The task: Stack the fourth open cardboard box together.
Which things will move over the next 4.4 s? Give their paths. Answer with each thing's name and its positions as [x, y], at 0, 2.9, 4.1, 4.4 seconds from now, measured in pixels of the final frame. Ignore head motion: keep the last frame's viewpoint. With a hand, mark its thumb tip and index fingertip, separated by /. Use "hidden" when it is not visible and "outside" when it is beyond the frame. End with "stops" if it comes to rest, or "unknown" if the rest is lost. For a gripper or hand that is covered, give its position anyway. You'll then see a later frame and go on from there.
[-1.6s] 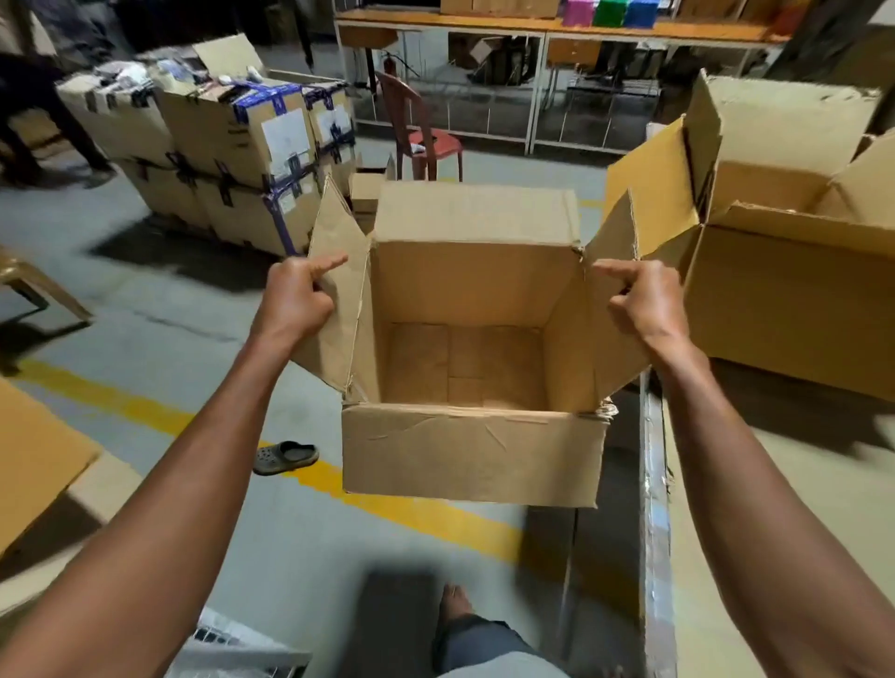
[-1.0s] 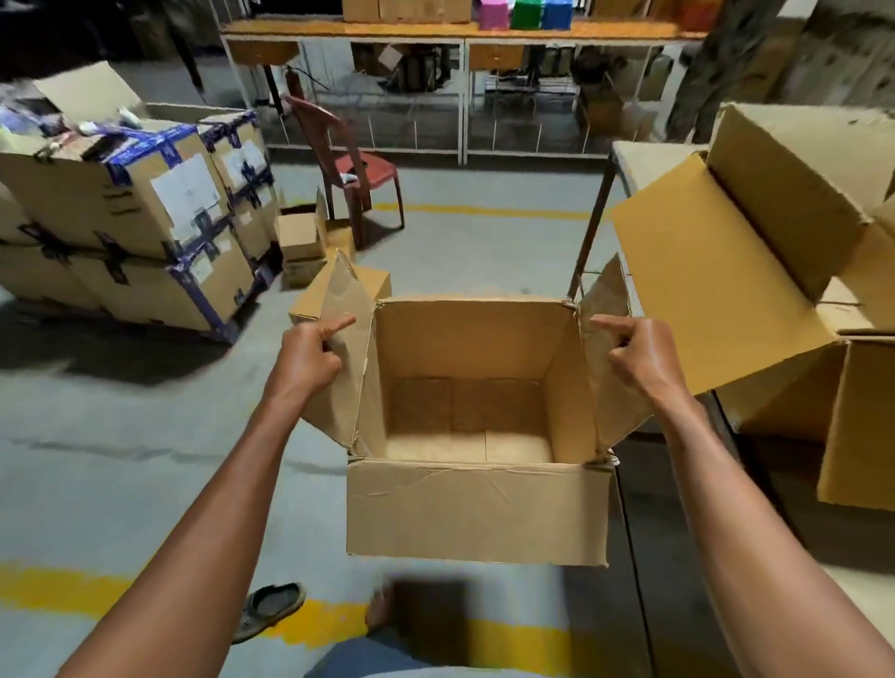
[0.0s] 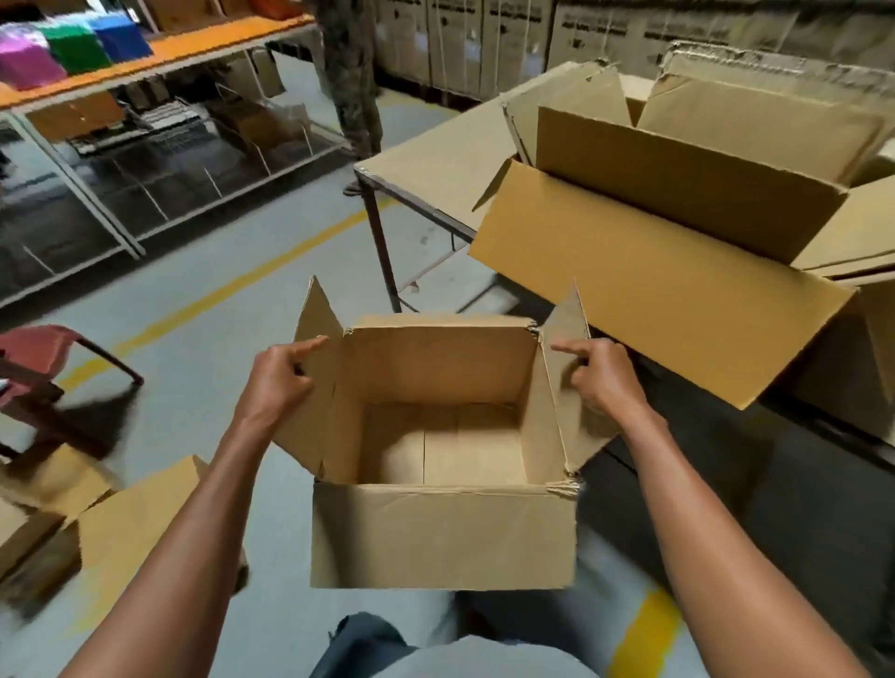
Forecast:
worn medium open cardboard box: [445, 436] outside [694, 124] [691, 127]
left hand: [293, 379]/[321, 334] outside [576, 34]/[602, 22] [561, 49]/[582, 36]
right hand: [591, 371]/[556, 341] outside outside outside

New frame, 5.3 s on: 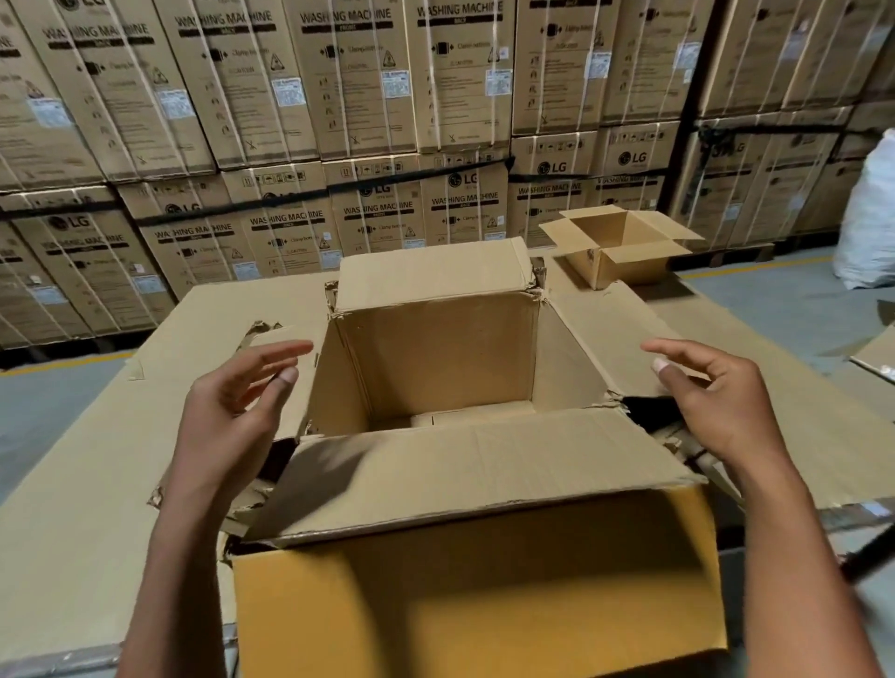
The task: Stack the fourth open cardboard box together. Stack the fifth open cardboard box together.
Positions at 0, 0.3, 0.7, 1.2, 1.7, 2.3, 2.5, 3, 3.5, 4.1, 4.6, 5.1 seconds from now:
left hand: [292, 370]/[312, 346] [488, 398]/[518, 368] outside outside outside outside outside [794, 240]/[794, 234] [688, 217]/[683, 212] [651, 213]/[643, 209] [645, 211]/[635, 210] [653, 219]/[637, 213]
right hand: [658, 362]/[644, 342] [745, 480]/[731, 452] outside outside outside outside outside [815, 230]/[815, 225] [700, 202]/[700, 199] [619, 190]/[619, 191] [595, 201]/[590, 200] [597, 191]/[595, 190]

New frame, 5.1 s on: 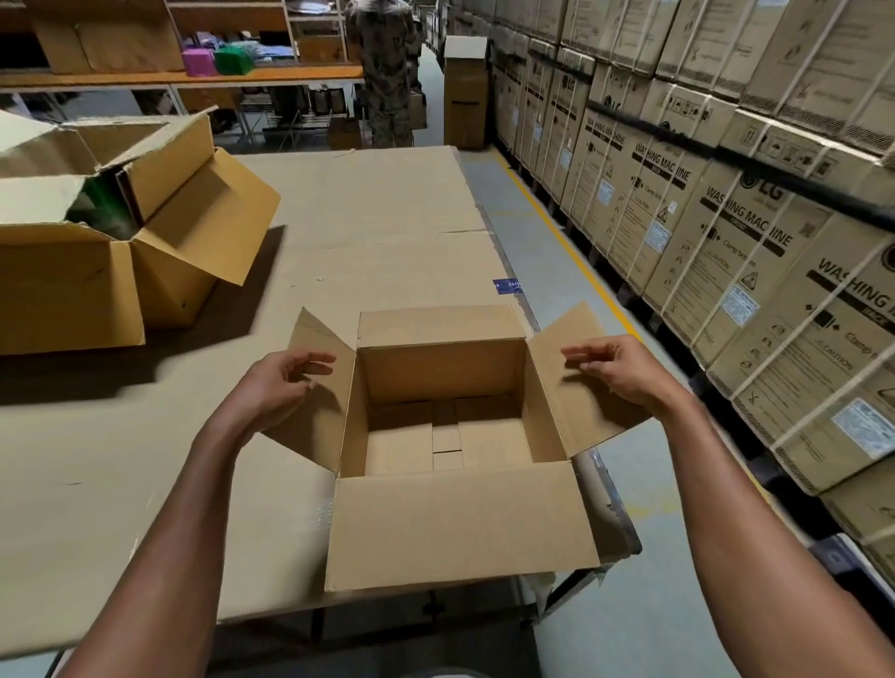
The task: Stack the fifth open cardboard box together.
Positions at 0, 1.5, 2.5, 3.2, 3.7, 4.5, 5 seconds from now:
small open cardboard box: [450, 431] outside outside outside outside outside outside
right hand: [587, 371]/[564, 352] outside outside outside outside outside outside

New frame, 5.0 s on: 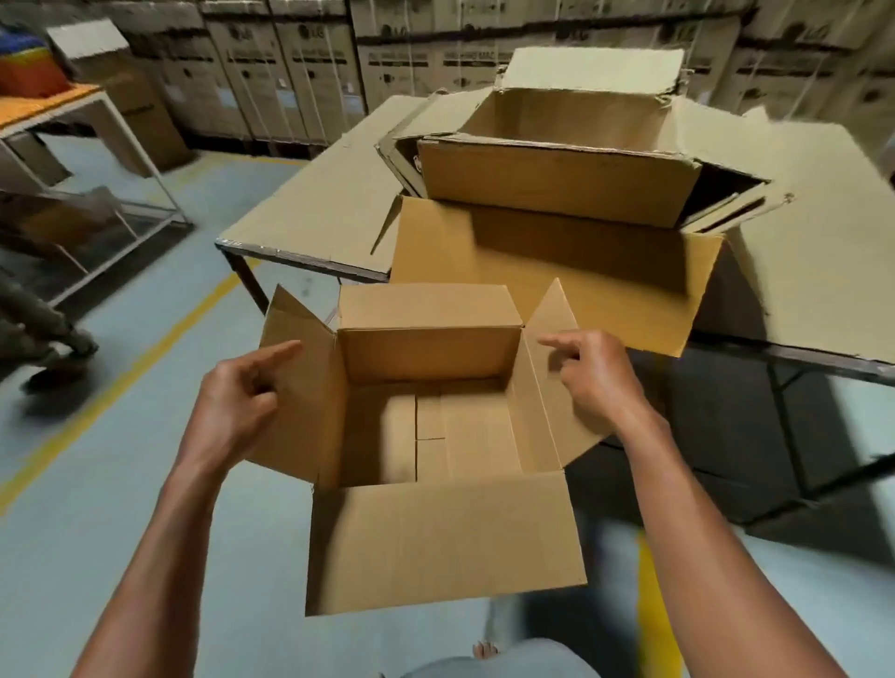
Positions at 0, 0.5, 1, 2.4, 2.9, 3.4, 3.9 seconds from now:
small open cardboard box: [436, 433] [396, 428] [423, 238] [554, 19] [558, 56] [565, 120] [560, 129]
left hand: [262, 398]/[296, 343] [226, 327]/[266, 278] [163, 106]/[224, 26] outside outside [465, 52]/[486, 51] [474, 108]/[486, 100]
right hand: [571, 368]/[542, 334] [613, 380]/[589, 327] [808, 97]/[777, 2] outside outside [693, 37]/[667, 41] [665, 121]/[641, 121]

